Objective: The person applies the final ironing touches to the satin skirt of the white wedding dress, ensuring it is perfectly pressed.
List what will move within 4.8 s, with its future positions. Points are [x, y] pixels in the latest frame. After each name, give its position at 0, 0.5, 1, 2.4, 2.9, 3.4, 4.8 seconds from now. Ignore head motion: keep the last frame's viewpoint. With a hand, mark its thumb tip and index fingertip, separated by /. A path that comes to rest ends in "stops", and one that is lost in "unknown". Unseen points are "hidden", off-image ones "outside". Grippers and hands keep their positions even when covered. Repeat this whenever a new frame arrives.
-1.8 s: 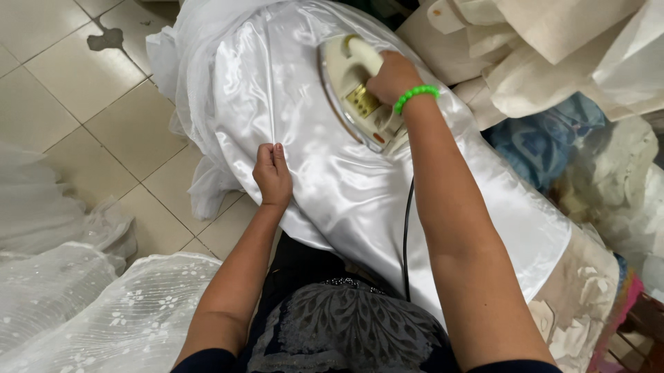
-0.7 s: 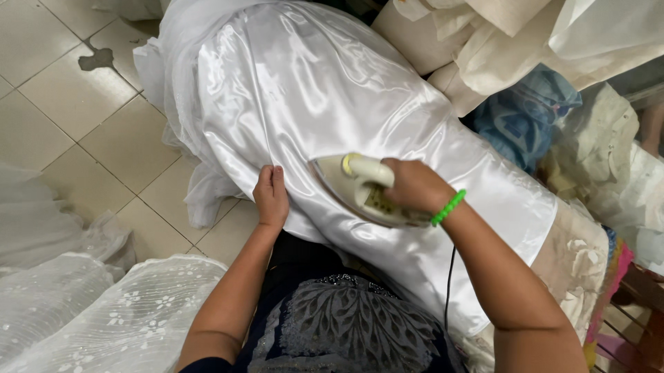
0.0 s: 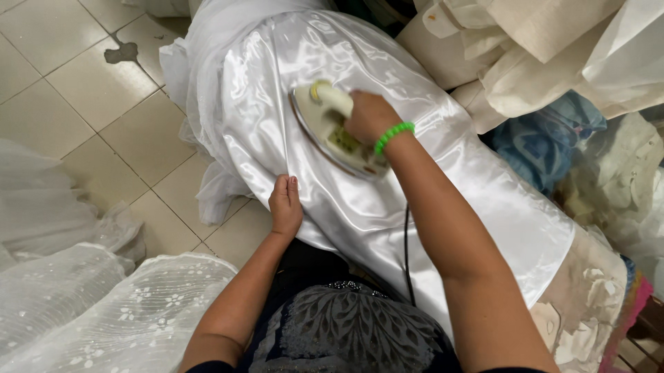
cream electric iron: [338, 127] [327, 112] [368, 190] [533, 222] outside outside outside
white satin wedding dress: [337, 178] [339, 173] [352, 143] [359, 141] stops
left hand: [291, 183]/[296, 194] [292, 182]/[296, 195] [287, 181]/[293, 192] [381, 180]/[370, 150] [397, 145]/[397, 87] unknown
right hand: [351, 129]/[352, 115] [339, 113]/[343, 99] [389, 195]/[381, 172] [545, 236]/[557, 218] outside outside [561, 264]/[589, 267]

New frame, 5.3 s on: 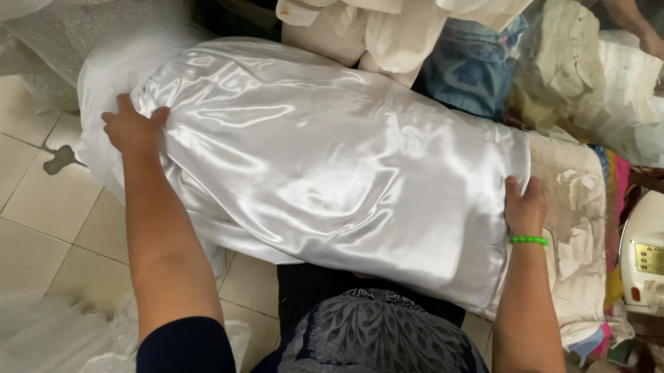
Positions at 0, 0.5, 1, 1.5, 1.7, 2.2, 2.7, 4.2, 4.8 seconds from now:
white satin wedding dress: [306, 161] [308, 164] [319, 171] [313, 175] [317, 178] [301, 170] [305, 165] [311, 177] [274, 170]
left hand: [166, 112]/[130, 103] [140, 102]/[115, 104] [157, 175]/[137, 178] [152, 157]/[131, 155] [152, 158]/[139, 153] [206, 115]/[138, 83] [170, 101]/[151, 85] [260, 207]/[234, 186] [468, 299]/[449, 293]
right hand: [514, 182]/[518, 195] [547, 214]/[537, 214] [549, 229]/[544, 237] [516, 256]/[516, 267] [528, 208]/[549, 206] [482, 126]/[496, 131] [512, 128]/[516, 136] [565, 239]/[562, 248] [476, 265]/[482, 255]

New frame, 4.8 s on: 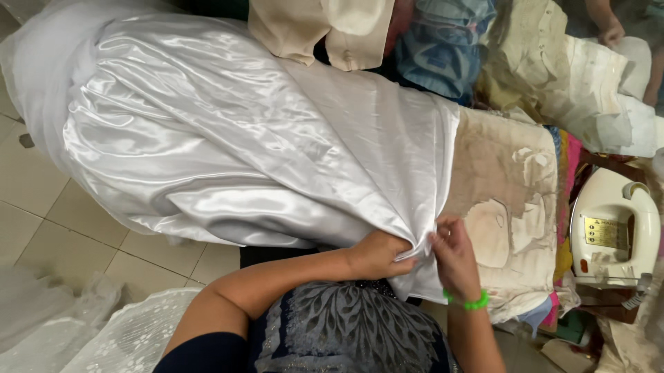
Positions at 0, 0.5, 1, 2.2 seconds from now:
white satin wedding dress: [244, 140] [245, 159] [298, 162] [298, 155]
left hand: [422, 268]/[405, 264] [424, 292]/[430, 274] [442, 326]/[434, 319] [366, 279]/[385, 251]
right hand: [431, 236]/[439, 227] [460, 92]/[454, 85] [660, 42]/[620, 26] [547, 143]/[568, 124]

